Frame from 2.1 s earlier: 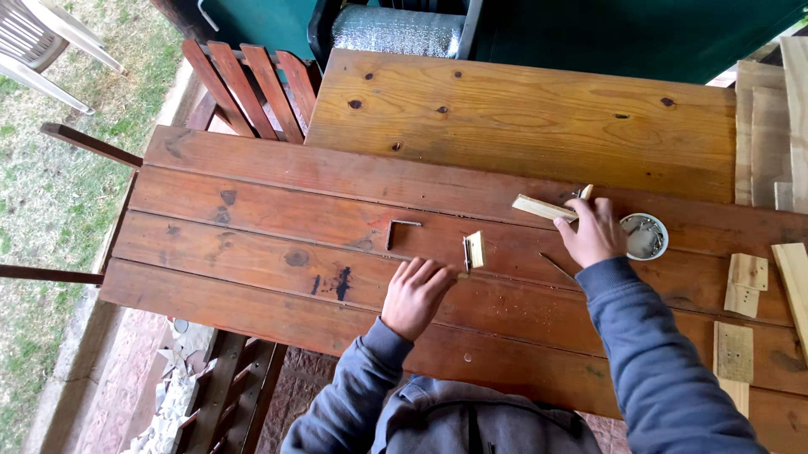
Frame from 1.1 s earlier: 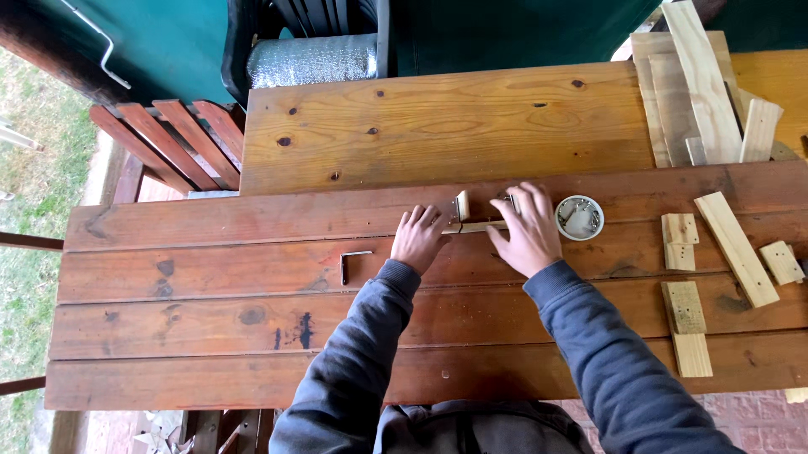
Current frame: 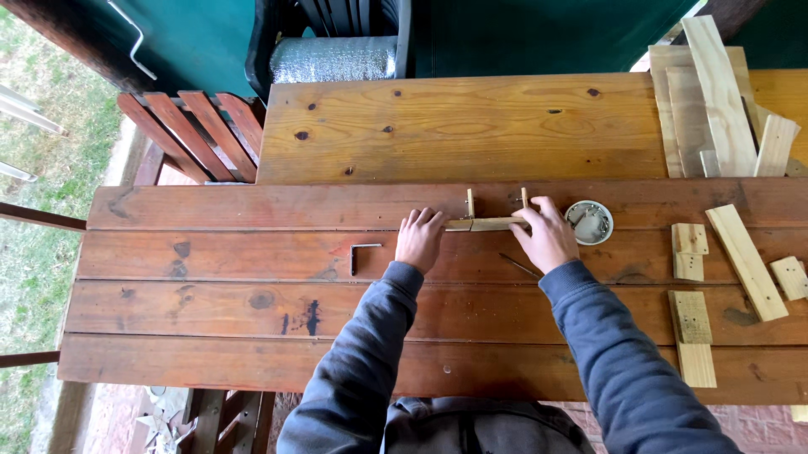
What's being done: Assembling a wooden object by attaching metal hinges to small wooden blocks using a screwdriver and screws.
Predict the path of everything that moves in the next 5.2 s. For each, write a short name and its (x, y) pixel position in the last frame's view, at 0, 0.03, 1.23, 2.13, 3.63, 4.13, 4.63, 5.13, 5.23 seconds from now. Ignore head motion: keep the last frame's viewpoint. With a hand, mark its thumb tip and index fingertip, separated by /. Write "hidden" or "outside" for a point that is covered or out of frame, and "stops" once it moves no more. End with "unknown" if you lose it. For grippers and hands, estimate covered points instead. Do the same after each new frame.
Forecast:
small dark wooden block with holes: (689, 317) (689, 317) (689, 317) (687, 317) (475, 316) (473, 310) (472, 309) (483, 307) (483, 306)
metal L-bracket: (357, 250) (357, 250) (357, 250) (357, 250) (366, 247) (345, 245) (418, 306) (472, 320) (471, 320)
left hand: (443, 230)/(447, 221) (443, 230)/(447, 220) (451, 331)/(447, 302) (452, 330)/(449, 303) (364, 252)/(358, 245) (350, 248)/(345, 244) (417, 304)/(420, 297) (467, 317)/(467, 313) (463, 317)/(466, 312)
right hand: (512, 227)/(515, 217) (512, 227)/(515, 217) (634, 317)/(639, 299) (674, 335)/(698, 306) (458, 345)/(458, 331) (469, 348)/(469, 337) (485, 324)/(477, 308) (488, 318)/(483, 314) (483, 321)/(481, 317)

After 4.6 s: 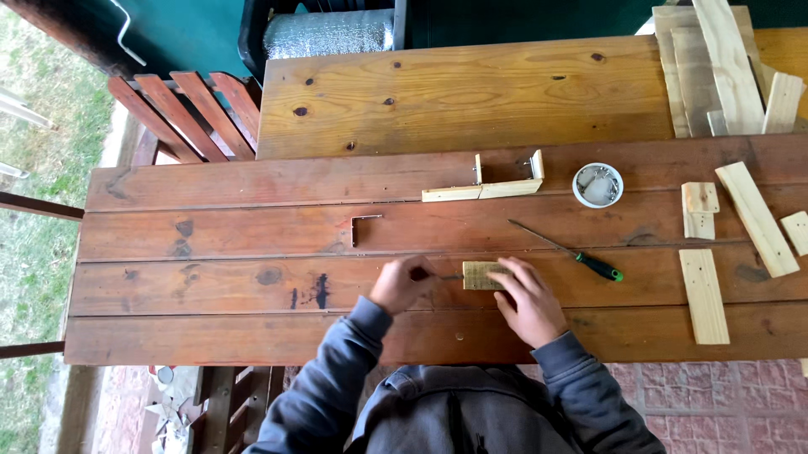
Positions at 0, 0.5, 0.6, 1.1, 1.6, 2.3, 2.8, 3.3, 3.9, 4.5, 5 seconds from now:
small dark wooden block with holes: (485, 275) (497, 271) (497, 270) (488, 275) (491, 273) (498, 280) (501, 280) stops
metal L-bracket: (429, 276) (485, 287) (484, 286) (478, 284) (479, 281) (487, 284) stops
left hand: (429, 274)/(432, 266) (479, 284)/(479, 281) (475, 285)/(478, 280) (474, 288)/(470, 277) (471, 287)/(467, 281) (477, 279)/(473, 271) (481, 274)/(474, 270) (480, 274)/(471, 270) (480, 279)/(473, 272) (486, 277)/(477, 265) (467, 282)/(462, 262)
right hand: (498, 290)/(490, 274) (502, 282)/(498, 278) (498, 284)/(496, 281) (498, 283)/(493, 277) (503, 286)/(500, 284) (510, 311)/(508, 301) (514, 312)/(508, 302) (566, 247)/(564, 243) (618, 185)/(619, 182) (591, 186)/(595, 184) (515, 270)/(509, 264)

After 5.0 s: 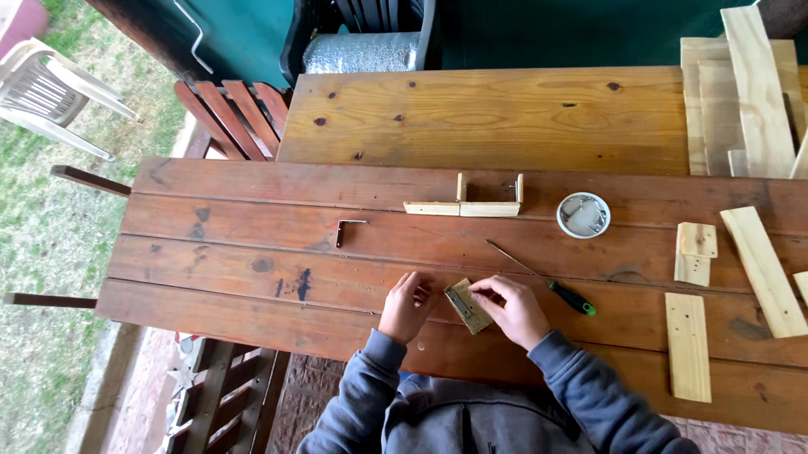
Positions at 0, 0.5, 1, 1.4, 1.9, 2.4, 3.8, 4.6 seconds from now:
screwdriver with black and green handle: (547, 281) (547, 281) (547, 281) (547, 281) (503, 259) (536, 272) (432, 298) (410, 291)
small metal screw: (468, 290) (452, 298) (449, 294) (450, 293) (453, 291) (454, 291) (453, 295) hidden
left hand: (435, 297)/(434, 278) (441, 306)/(438, 298) (446, 302)/(444, 291) (451, 303)/(447, 294) stops
right hand: (474, 291)/(469, 285) (453, 300)/(456, 302) (456, 298)/(457, 303) (459, 302)/(456, 301) (510, 290)/(505, 273) (541, 272)/(546, 251) (466, 296)/(462, 267) (437, 287)/(434, 263)

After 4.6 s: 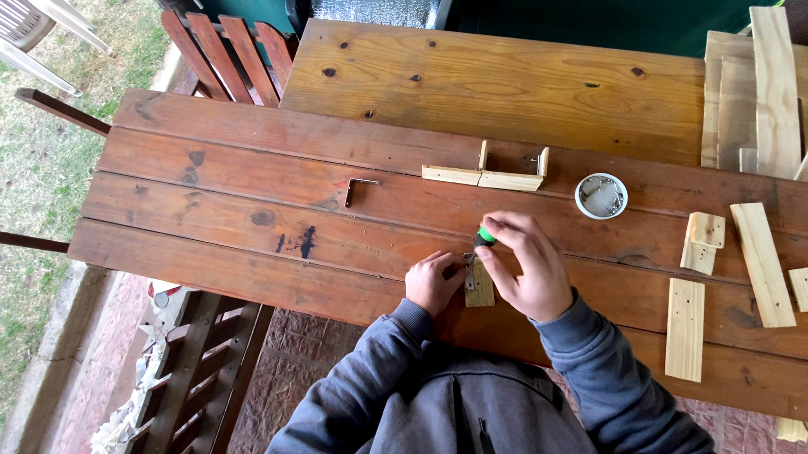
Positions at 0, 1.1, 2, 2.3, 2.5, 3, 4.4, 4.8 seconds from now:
screwdriver with black and green handle: (481, 241) (474, 249) (478, 252) (471, 255) (466, 258) (473, 249) (488, 248) (575, 260)
right hand: (480, 247)/(483, 220) (468, 260)/(471, 250) (466, 258)/(484, 245) (463, 268)/(454, 254) (469, 265)/(462, 255) (473, 256)/(468, 245) (493, 244)/(494, 227) (586, 287)/(599, 287)

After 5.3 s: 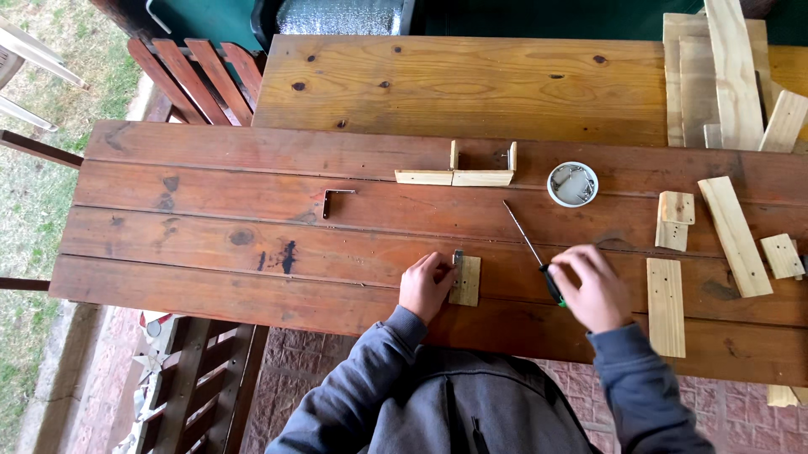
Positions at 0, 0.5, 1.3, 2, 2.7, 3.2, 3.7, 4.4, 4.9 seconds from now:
screwdriver with black and green handle: (542, 265) (539, 264) (539, 264) (539, 264) (541, 263) (500, 274) (472, 276) (467, 274) (463, 270)
left hand: (455, 273)/(450, 267) (451, 281)/(453, 277) (454, 292)/(453, 275) stops
right hand: (553, 267)/(555, 263) (575, 175)/(571, 168) (463, 272)/(466, 277) (460, 286)/(462, 293) (542, 289)/(549, 249) (513, 278)/(533, 245) (485, 279)/(487, 247) (476, 282)/(475, 252) (470, 275)/(467, 247)

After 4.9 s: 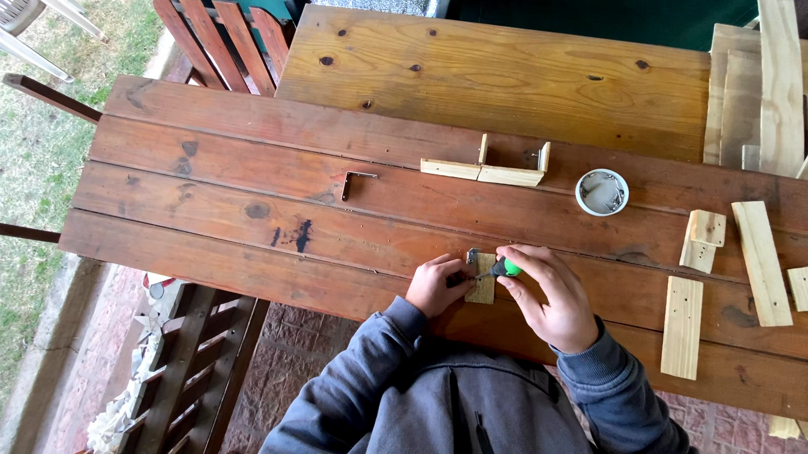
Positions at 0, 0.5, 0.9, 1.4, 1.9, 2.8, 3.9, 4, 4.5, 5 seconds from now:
right hand: (502, 276)/(504, 247) (493, 277)/(489, 251) (491, 269)/(493, 245) (489, 268)/(488, 245) (493, 271)/(492, 249) (497, 286)/(515, 276) (488, 274)/(486, 262) (489, 271)/(491, 259) (476, 278)/(479, 268) (496, 283)/(494, 261)

